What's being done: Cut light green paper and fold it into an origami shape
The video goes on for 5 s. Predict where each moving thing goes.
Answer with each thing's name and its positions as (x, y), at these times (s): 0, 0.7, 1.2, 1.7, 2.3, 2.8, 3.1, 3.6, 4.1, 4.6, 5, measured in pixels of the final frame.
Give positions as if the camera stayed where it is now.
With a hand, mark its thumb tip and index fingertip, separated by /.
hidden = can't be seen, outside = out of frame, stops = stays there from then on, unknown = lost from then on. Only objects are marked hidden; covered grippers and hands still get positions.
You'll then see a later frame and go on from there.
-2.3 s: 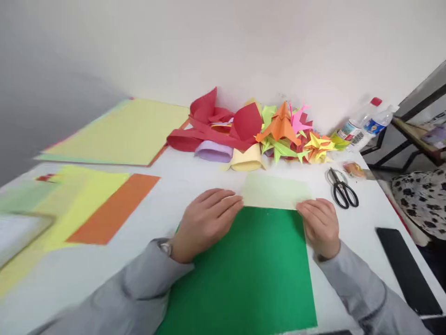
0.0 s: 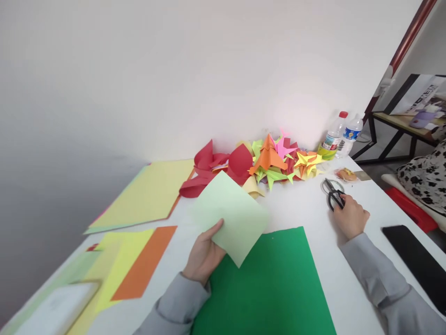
light green paper sheet: (231, 216) (237, 210) (231, 210) (232, 211) (233, 213) (236, 213) (242, 214) (240, 214) (241, 215) (240, 215) (237, 214)
black-handled scissors: (333, 193) (296, 207) (292, 229) (290, 232) (290, 230) (290, 230) (291, 228) stops
left hand: (224, 222)/(225, 207) (231, 217)/(231, 203) (226, 217)/(225, 203) (226, 217)/(226, 204) (226, 218)/(226, 205) (230, 218)/(228, 205) (234, 219)/(232, 205) (236, 220)/(230, 206) (238, 221)/(232, 207) (236, 222)/(230, 207) (233, 221)/(227, 205)
right hand: (340, 207)/(341, 198) (307, 214)/(290, 212) (308, 216)/(276, 232) (306, 221)/(275, 239) (307, 224)/(275, 238) (307, 226)/(275, 240) (306, 225)/(275, 240) (311, 228)/(279, 237) (315, 226)/(279, 234) (316, 228)/(279, 235) (316, 229)/(279, 236)

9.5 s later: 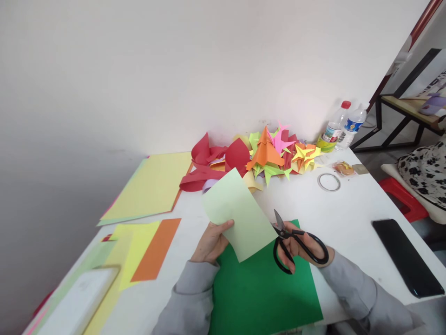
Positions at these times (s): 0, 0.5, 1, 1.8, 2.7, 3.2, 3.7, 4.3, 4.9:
light green paper sheet: (238, 213) (237, 213) (244, 217) (242, 217) (246, 217) (250, 219) (247, 223) (245, 221) (244, 219)
left hand: (233, 220)/(233, 203) (232, 219)/(230, 202) (239, 221)/(237, 205) (237, 221)/(236, 205) (241, 221)/(239, 205) (244, 223)/(242, 206) (235, 219)/(235, 206) (235, 216)/(230, 203) (235, 215)/(228, 202)
right hand: (306, 235)/(273, 232) (305, 223)/(273, 228) (303, 223)/(272, 231) (305, 226)/(273, 227) (307, 227)/(275, 225) (305, 228)/(273, 224) (306, 230)/(273, 227) (306, 227)/(273, 222) (308, 225)/(276, 219)

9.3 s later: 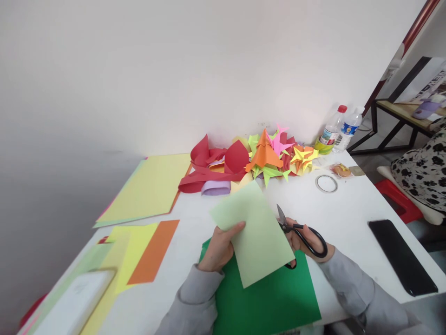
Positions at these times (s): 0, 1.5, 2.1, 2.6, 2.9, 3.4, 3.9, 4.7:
light green paper sheet: (253, 232) (256, 234) (255, 237) (255, 238) (254, 237) (253, 235) (257, 241) (255, 240)
right hand: (303, 224)/(273, 222) (302, 222)/(274, 222) (306, 217)/(273, 223) (307, 218)/(274, 221) (306, 219)/(274, 220) (307, 218)/(275, 219) (305, 221)/(273, 220) (307, 216)/(274, 217)

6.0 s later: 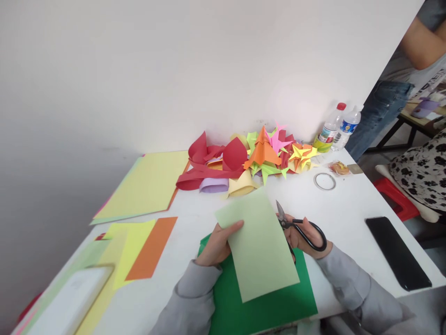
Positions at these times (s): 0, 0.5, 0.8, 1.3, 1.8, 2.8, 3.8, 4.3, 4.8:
light green paper sheet: (258, 243) (258, 245) (257, 245) (257, 244) (261, 248) (262, 249) (258, 247) (264, 254) (264, 255)

